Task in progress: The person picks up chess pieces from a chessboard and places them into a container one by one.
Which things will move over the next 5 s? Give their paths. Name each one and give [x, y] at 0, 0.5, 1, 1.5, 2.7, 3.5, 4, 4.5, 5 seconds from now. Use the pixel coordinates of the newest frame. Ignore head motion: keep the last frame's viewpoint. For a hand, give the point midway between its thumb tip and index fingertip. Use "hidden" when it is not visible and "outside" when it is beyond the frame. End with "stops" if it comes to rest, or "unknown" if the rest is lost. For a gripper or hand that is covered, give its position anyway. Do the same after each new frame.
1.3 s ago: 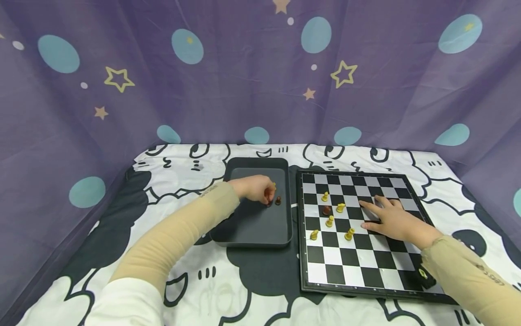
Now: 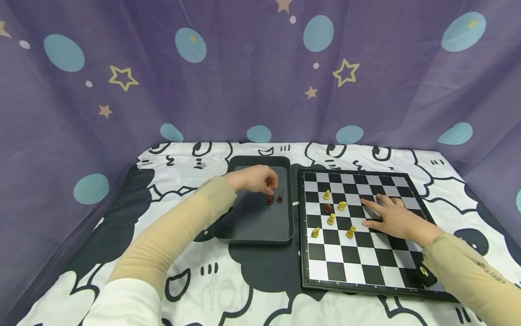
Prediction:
yellow chess pawn: [315, 233] [315, 233] [315, 233] [315, 233] [316, 232] [316, 233] [316, 232] [319, 230] [312, 216]
left hand: [268, 191] [276, 196] [296, 207] [312, 221] [312, 233] [311, 233] [311, 233] [314, 230] [309, 216]

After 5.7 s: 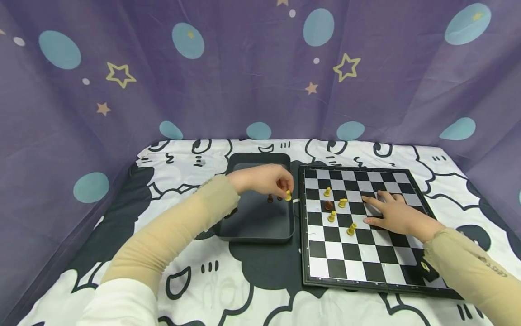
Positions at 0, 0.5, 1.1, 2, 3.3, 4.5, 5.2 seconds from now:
yellow chess pawn: [288, 196] [268, 187] [260, 182] [257, 184] stops
left hand: [283, 196] [263, 187] [255, 182] [252, 185] [255, 179] [289, 183] [316, 188]

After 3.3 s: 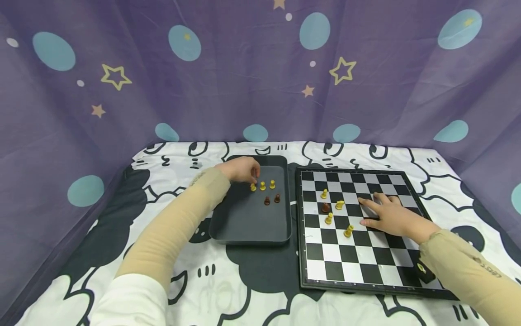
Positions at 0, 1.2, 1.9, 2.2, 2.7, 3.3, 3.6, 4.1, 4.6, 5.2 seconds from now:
left hand: [252, 181] [286, 185] [313, 190] [318, 186] [323, 190] [320, 193] stops

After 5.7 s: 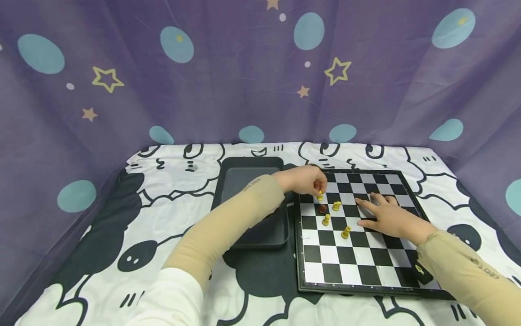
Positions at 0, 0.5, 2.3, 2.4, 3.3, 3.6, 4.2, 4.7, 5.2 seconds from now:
yellow chess pawn: [320, 196] [319, 201] [259, 200] [256, 200] [249, 203] stops
left hand: [314, 195] [314, 201] [253, 199] [250, 199] [243, 202] [244, 202] [243, 198] [248, 195] [265, 197]

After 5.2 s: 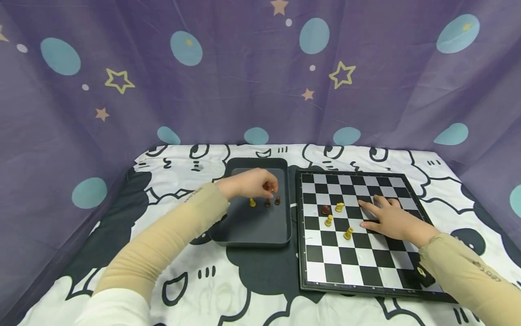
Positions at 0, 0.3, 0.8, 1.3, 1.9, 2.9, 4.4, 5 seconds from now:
dark red chess pawn: [326, 210] [326, 210] [326, 210] [326, 210] [326, 210] [325, 209] [322, 206] [313, 198]
left hand: [269, 196] [281, 198] [300, 202] [316, 203] [324, 207] [321, 210] [317, 205] [306, 198]

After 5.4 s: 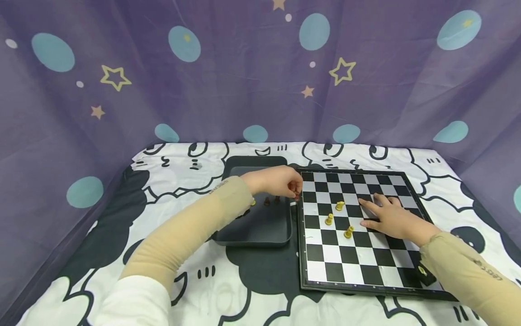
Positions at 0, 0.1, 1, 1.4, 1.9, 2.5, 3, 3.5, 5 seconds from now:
dark red chess pawn: [297, 196] [293, 195] [279, 210] [279, 214] [279, 213] [278, 214] [278, 214] [278, 214] hidden
left hand: [290, 196] [287, 196] [272, 209] [273, 212] [273, 214] [274, 210] [280, 206] [298, 206] [326, 218]

